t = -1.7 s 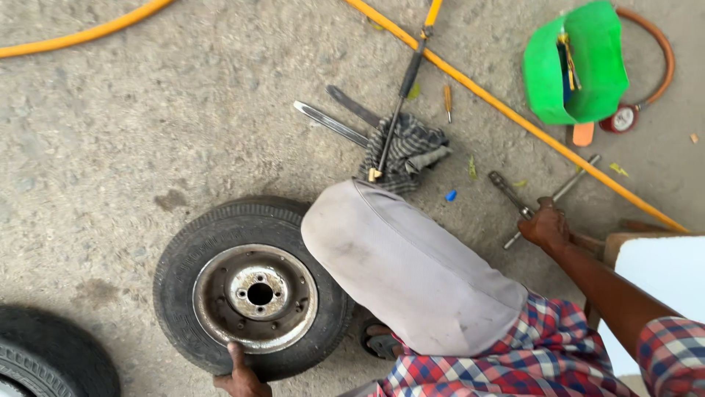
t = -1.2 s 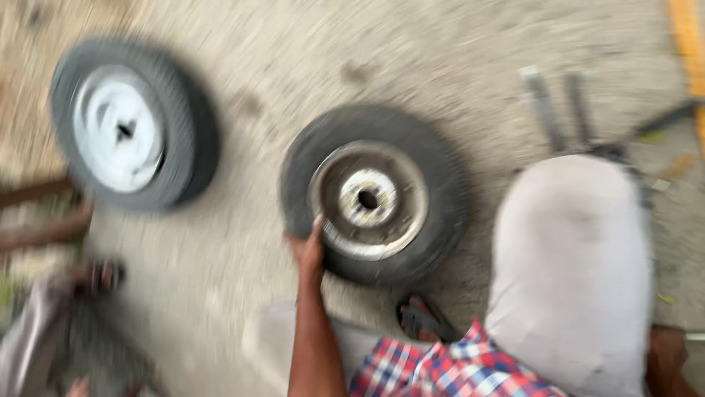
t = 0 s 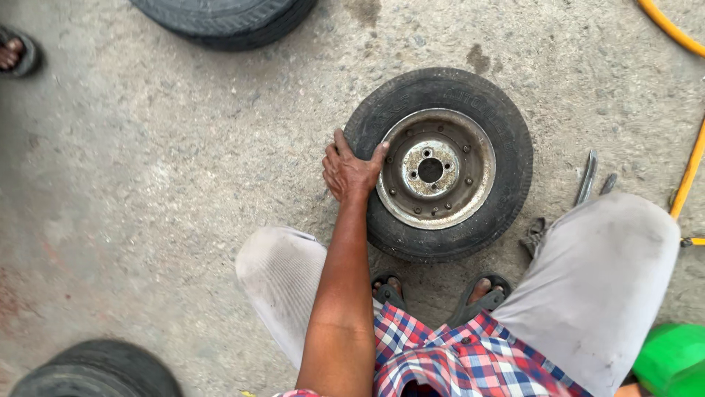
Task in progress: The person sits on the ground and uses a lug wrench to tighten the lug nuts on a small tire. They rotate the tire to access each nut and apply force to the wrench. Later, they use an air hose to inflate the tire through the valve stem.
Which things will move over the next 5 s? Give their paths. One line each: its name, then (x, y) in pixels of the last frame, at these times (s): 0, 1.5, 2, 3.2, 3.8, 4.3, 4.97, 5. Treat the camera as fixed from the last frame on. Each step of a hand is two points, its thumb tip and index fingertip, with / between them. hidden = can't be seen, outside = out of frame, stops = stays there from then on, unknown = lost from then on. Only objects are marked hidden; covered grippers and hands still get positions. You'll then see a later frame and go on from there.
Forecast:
small black tire on rusty steel rim: (434, 167) (421, 170) (425, 172) (425, 163) (425, 163) (418, 170) stops
steel T-handle lug wrench: hidden (465, 205) (466, 205) (473, 211) (472, 221) (433, 226) (442, 217) (442, 213)
left hand: (388, 146)/(335, 130) (401, 151)/(352, 133) (399, 149)/(352, 132) (497, 221)/(484, 203) (379, 129)/(333, 121) (396, 158)/(343, 140) (395, 160)/(350, 144) (396, 161)/(351, 145)
right hand: (660, 301)/(658, 289) (488, 216)/(488, 213) (488, 203)/(531, 165) (495, 156)/(501, 167) (502, 215)/(466, 207) (471, 217)/(484, 174) (469, 223)/(492, 208) (469, 222)/(492, 207)

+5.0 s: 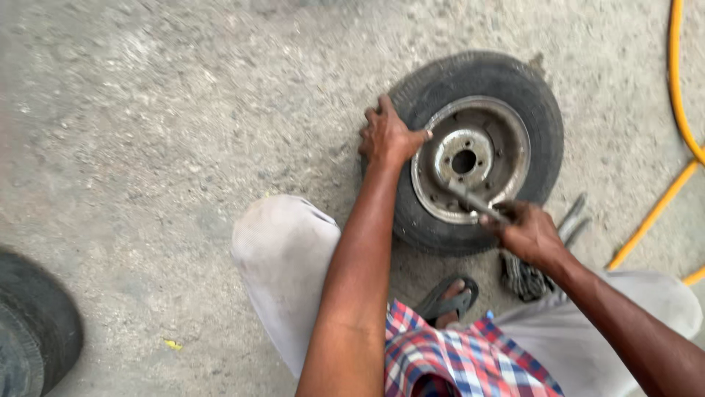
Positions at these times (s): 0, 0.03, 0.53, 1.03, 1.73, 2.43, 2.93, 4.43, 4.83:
small black tire on rusty steel rim: (466, 157) (466, 155) (464, 159) (470, 153) (469, 155) (485, 156) (486, 152) (475, 157) (469, 155)
steel T-handle lug wrench: (496, 216) (498, 213) (495, 213) (511, 215) (515, 234) (512, 227) (496, 214) (523, 122) (538, 122)
left hand: (429, 133)/(381, 94) (430, 134)/(382, 95) (435, 134)/(388, 85) (431, 128)/(385, 82) (432, 131)/(386, 80) (430, 129)/(377, 79) (431, 121)/(378, 82) (432, 130)/(380, 92) (434, 130)/(383, 93)
right hand: (481, 223)/(496, 213) (482, 222)/(497, 212) (484, 230)/(491, 233) (503, 205)/(502, 203) (522, 236)/(499, 215) (504, 251)/(504, 214) (482, 219)/(493, 207) (522, 118)/(560, 87) (528, 147)/(512, 121)

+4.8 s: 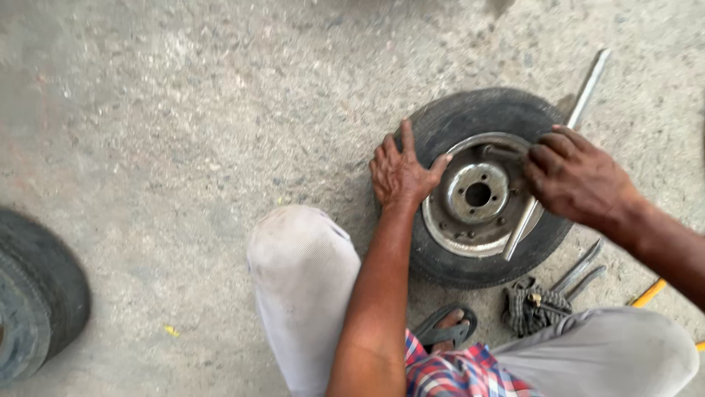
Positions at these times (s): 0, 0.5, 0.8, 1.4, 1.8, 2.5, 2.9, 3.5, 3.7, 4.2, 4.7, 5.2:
steel T-handle lug wrench: (550, 168) (526, 162) (544, 170) (549, 172) (549, 170) (534, 156) (531, 163) (534, 167) (532, 165) (531, 170) (526, 163) (517, 166)
right hand: (538, 190)/(525, 163) (530, 166)/(532, 148) (560, 173)/(567, 136) (558, 201)/(537, 164) (562, 145)/(584, 167) (525, 163)/(551, 154) (504, 166)/(509, 166) (553, 184)/(565, 120) (548, 194)/(525, 142) (516, 164)/(547, 165) (547, 154)/(568, 161) (543, 162)/(558, 182)

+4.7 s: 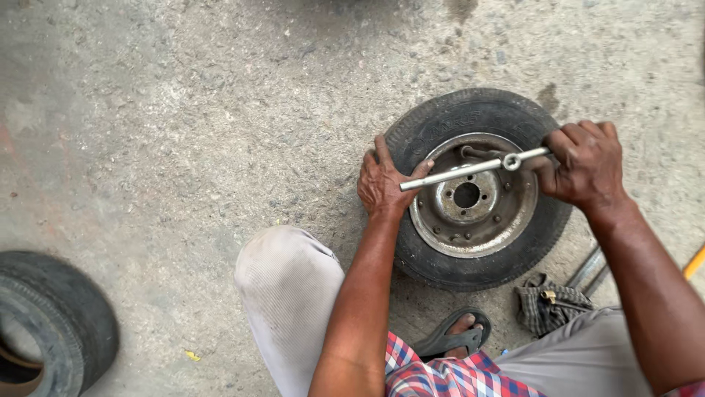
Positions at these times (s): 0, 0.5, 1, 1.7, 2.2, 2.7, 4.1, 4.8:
steel T-handle lug wrench: (510, 162) (503, 166) (493, 165) (563, 198) (547, 204) (563, 225) (558, 194) (565, 200)
right hand: (528, 152)/(552, 156) (527, 159)/(547, 177) (478, 182)/(476, 160) (556, 206)/(557, 206) (538, 206)/(545, 193) (556, 250)/(545, 211) (539, 181)/(540, 178) (571, 221)/(554, 175)

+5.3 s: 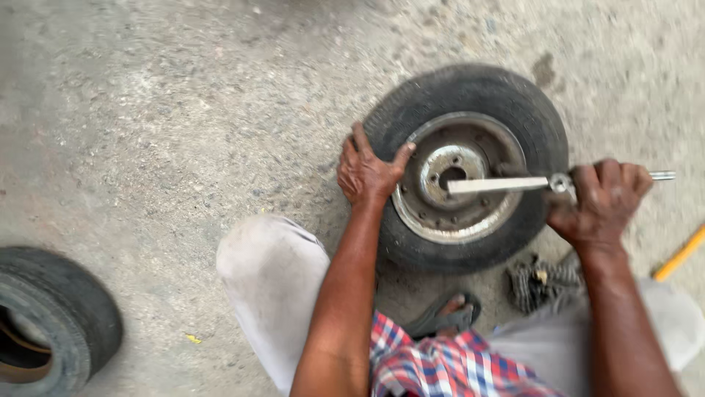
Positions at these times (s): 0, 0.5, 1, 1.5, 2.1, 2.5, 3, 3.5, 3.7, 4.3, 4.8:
steel T-handle lug wrench: (556, 183) (546, 192) (545, 183) (533, 165) (483, 191) (440, 195) (435, 199) (442, 194) (449, 201) (430, 187) (425, 190)
left hand: (412, 149)/(354, 124) (411, 156)/(354, 130) (410, 152)/(350, 129) (395, 168)/(337, 156) (388, 164)/(342, 155) (384, 163)/(344, 155) (369, 159)/(346, 153) (359, 155)/(351, 152) (461, 235)/(437, 215) (358, 184)/(339, 173) (513, 172)/(510, 149)
right hand: (555, 181)/(575, 184) (563, 193)/(585, 203) (562, 194)/(573, 207) (527, 168)/(522, 163) (472, 201)/(474, 192) (430, 201)/(430, 190) (425, 196)/(421, 197) (435, 192)/(457, 153) (449, 199)/(426, 152) (492, 186)/(491, 173) (397, 246)/(397, 236)

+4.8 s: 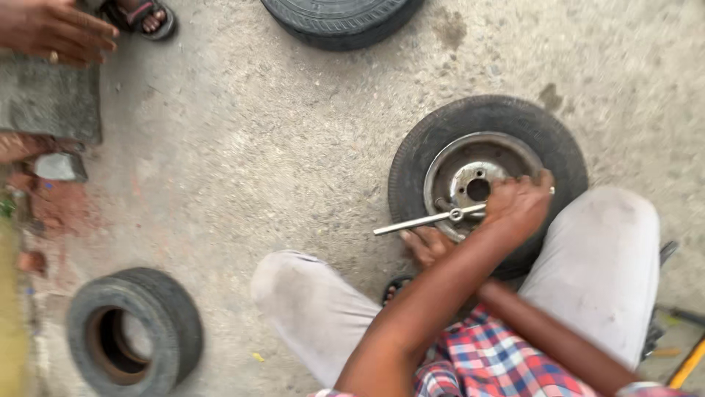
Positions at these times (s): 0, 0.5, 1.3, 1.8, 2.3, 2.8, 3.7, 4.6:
steel T-handle lug wrench: (455, 214) (459, 216) (455, 219) (446, 214) (442, 212) (441, 209) (448, 215) (447, 226)
left hand: (536, 193)/(532, 175) (539, 232)/(529, 196) (415, 269)/(402, 278) (386, 131)/(382, 146) (528, 171)/(531, 136) (385, 222)/(390, 235) (395, 139)/(392, 151) (440, 131)/(431, 133)
right hand: (433, 266)/(434, 259) (406, 228)/(372, 220) (486, 185)/(490, 162) (493, 240)/(499, 250) (437, 231)/(440, 221) (479, 180)/(481, 155) (482, 255)/(490, 244) (463, 270)/(472, 289)

